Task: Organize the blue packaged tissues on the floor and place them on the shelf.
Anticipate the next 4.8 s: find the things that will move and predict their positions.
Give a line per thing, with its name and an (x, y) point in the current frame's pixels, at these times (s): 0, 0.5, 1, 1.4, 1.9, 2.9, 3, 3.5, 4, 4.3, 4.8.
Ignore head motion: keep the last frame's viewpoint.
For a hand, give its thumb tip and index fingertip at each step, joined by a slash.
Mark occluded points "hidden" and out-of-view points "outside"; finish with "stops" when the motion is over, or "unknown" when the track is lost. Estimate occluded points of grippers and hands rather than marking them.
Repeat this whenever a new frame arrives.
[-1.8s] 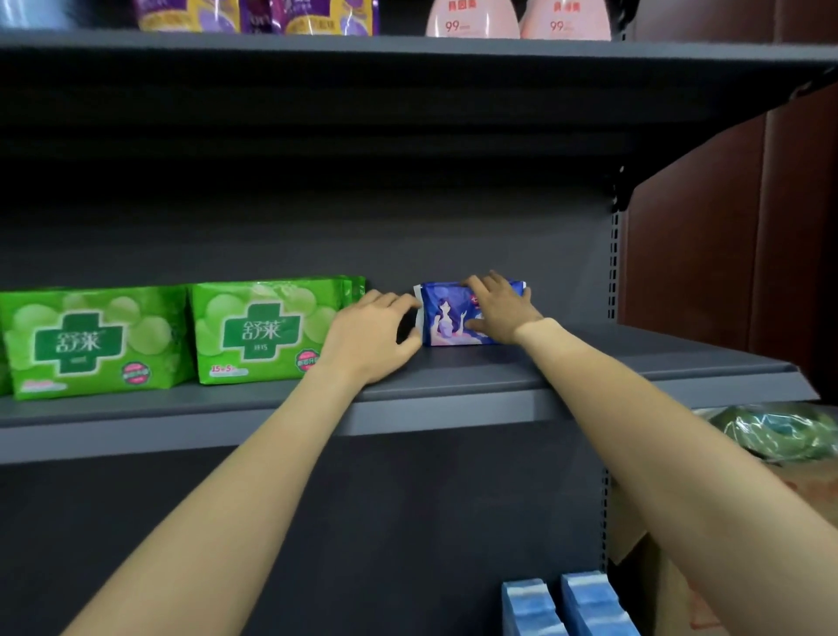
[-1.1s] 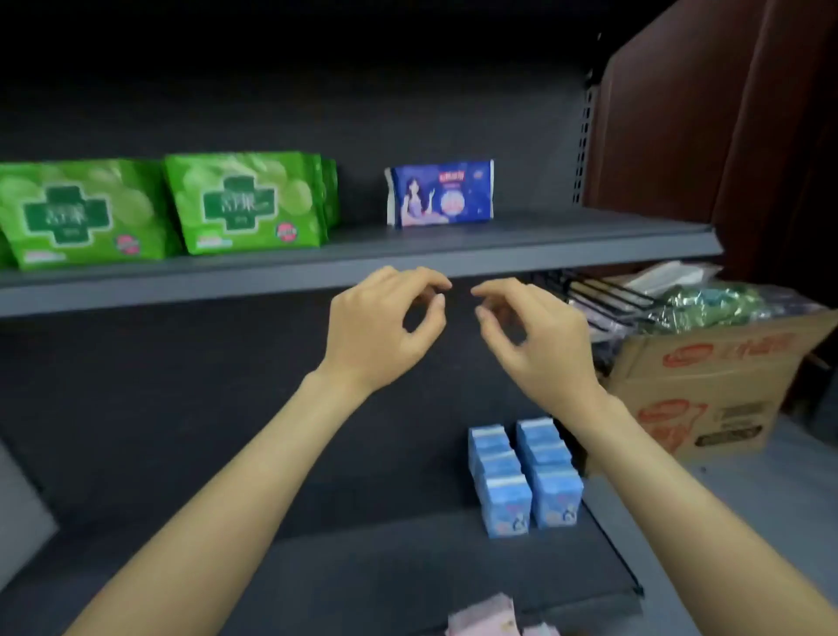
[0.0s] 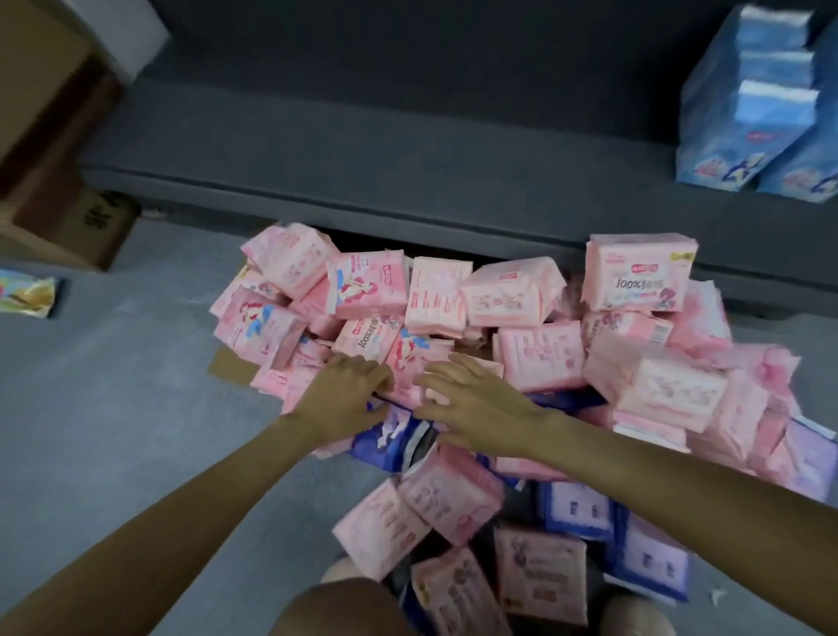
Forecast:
dark blue tissue pack: (388, 439) (388, 439) (344, 436) (345, 423) (368, 422) hidden hidden hidden hidden hidden hidden
dark blue tissue pack: hidden (466, 432) (465, 450) (445, 410) (450, 379) hidden hidden hidden hidden hidden hidden
left hand: (386, 412)/(381, 398) (383, 453)/(401, 389) (338, 482)/(342, 412) (368, 462)/(359, 391) (379, 429)/(368, 384) unknown
right hand: (450, 441)/(432, 416) (463, 376)/(451, 366) (457, 416)/(433, 398) (469, 417)/(448, 372) (458, 383)/(483, 341) unknown

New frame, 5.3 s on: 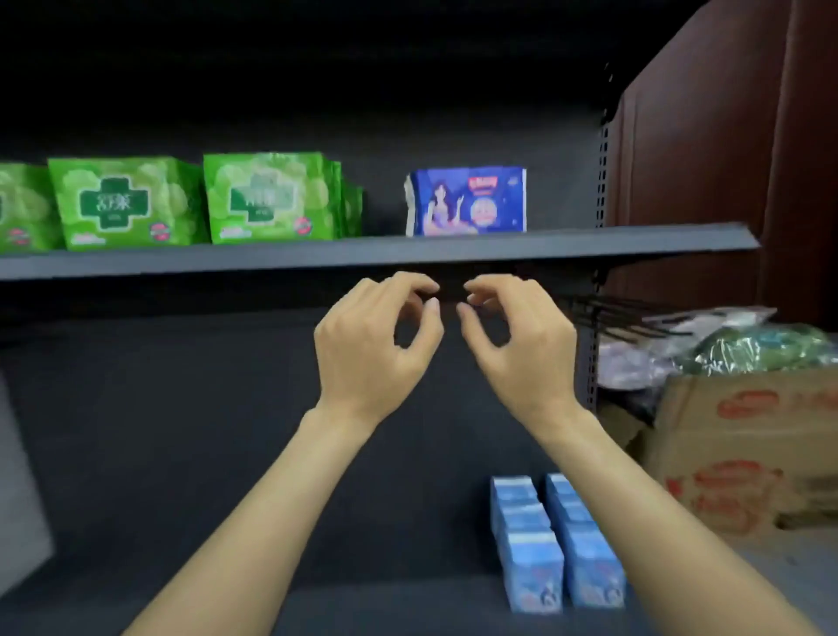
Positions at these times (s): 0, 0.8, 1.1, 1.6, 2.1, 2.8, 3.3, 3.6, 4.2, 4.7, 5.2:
dark blue tissue pack: outside outside outside outside outside outside outside outside (522, 579) (538, 322) (533, 191)
dark blue tissue pack: outside outside outside outside outside outside outside outside outside (778, 171) (635, 203)
left hand: (429, 295)/(432, 288) outside outside outside outside outside outside outside (548, 596)/(510, 514) (609, 220)/(596, 175) (596, 110)/(556, 62)
right hand: (467, 300)/(468, 285) outside outside outside outside outside outside outside (796, 629)/(762, 556) outside/(811, 174) (653, 212)/(683, 219)

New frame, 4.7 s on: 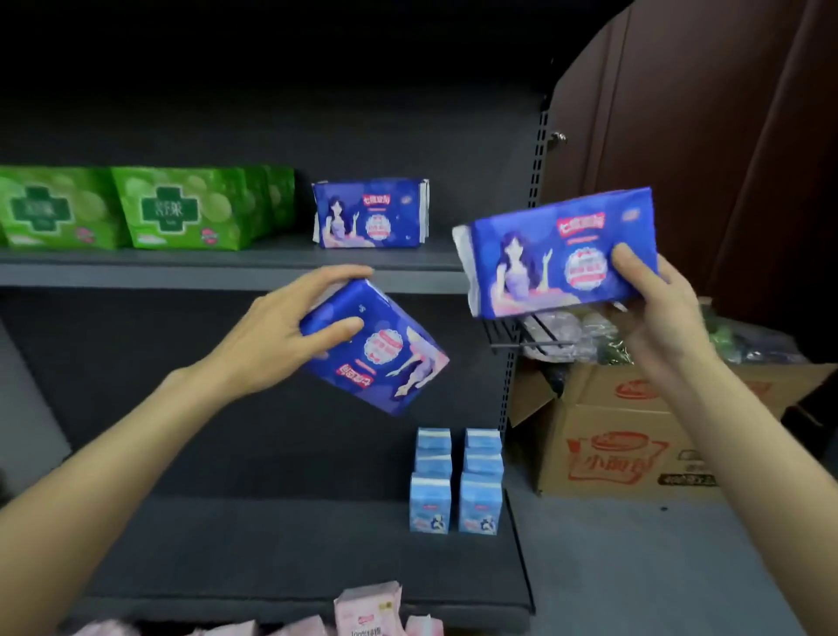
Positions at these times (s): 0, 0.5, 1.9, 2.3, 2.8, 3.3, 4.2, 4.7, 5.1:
dark blue tissue pack: (373, 345) (405, 210) (367, 208) stops
dark blue tissue pack: (557, 253) (515, 216) (521, 213) (498, 202) stops
left hand: (360, 316)/(375, 263) (400, 187)/(369, 134) (512, 228)/(493, 185) (492, 222)/(484, 194) (491, 227)/(485, 203) (506, 228)/(503, 224) outside outside outside
right hand: (611, 253)/(604, 246) (530, 228)/(563, 233) (533, 224)/(562, 175) (508, 213)/(532, 178) (506, 204)/(531, 161) (550, 224)/(548, 211) outside outside outside

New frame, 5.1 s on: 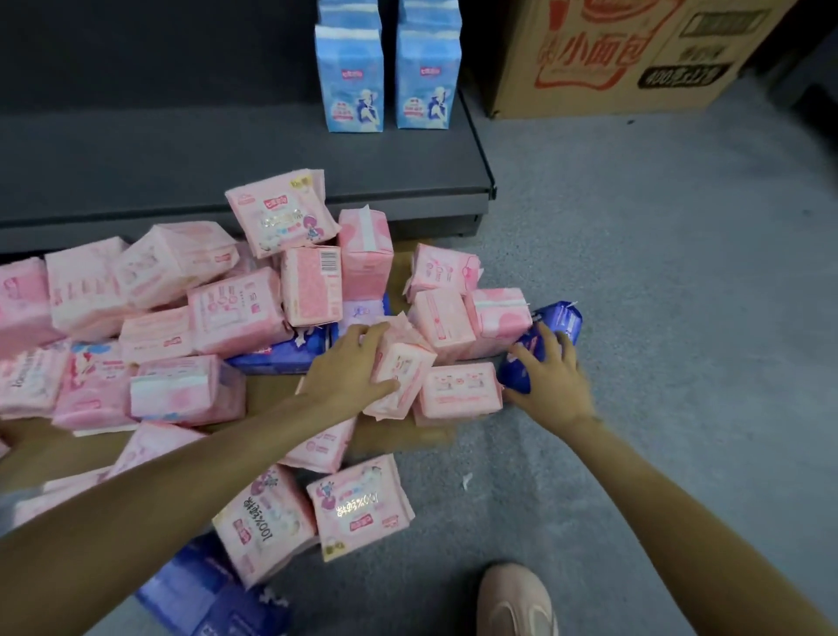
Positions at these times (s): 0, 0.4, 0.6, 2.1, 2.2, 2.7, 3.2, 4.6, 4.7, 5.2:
dark blue tissue pack: (541, 346) (567, 358) (536, 330) (461, 334) (456, 341) (364, 209) hidden hidden hidden hidden
dark blue tissue pack: (361, 316) (361, 316) (361, 316) (346, 361) (351, 359) (176, 124) hidden hidden hidden hidden
pale pink tissue pack: (399, 370) (411, 384) (430, 385) (408, 423) stops
left hand: (399, 378)/(386, 318) (415, 398)/(401, 340) (430, 388)/(429, 341) (335, 345)/(340, 312) (357, 362)/(337, 315) (199, 167)/(125, 48) unknown
right hand: (505, 396)/(514, 356) (565, 363)/(582, 334) (539, 346)/(579, 295) (470, 361)/(493, 306) (464, 367)/(484, 311) (408, 207)/(413, 104) unknown

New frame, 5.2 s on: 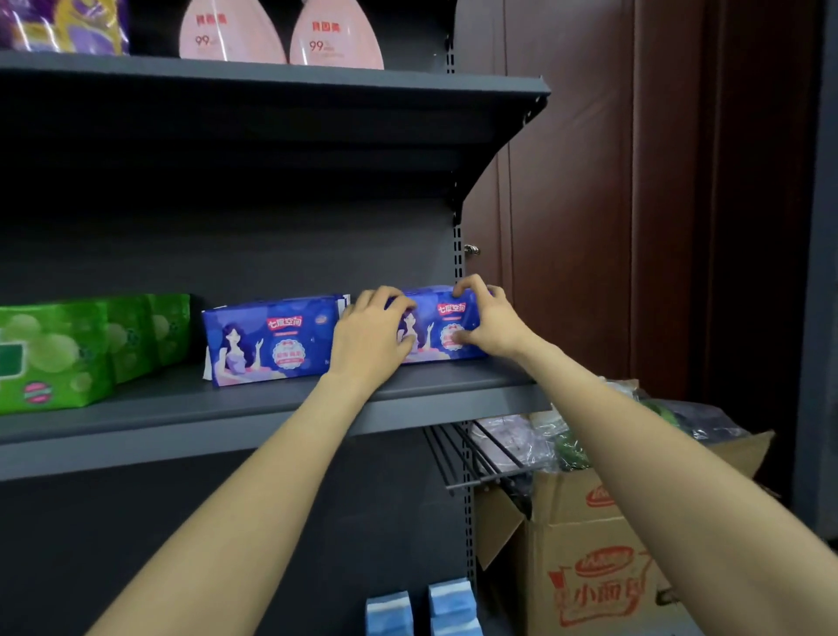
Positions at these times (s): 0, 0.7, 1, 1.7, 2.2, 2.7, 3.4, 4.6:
left hand: (411, 329)/(409, 298) (409, 326)/(407, 311) (347, 415)/(370, 409) outside outside unknown
right hand: (456, 334)/(457, 297) (456, 319)/(456, 294) (465, 442)/(456, 424) outside outside outside unknown

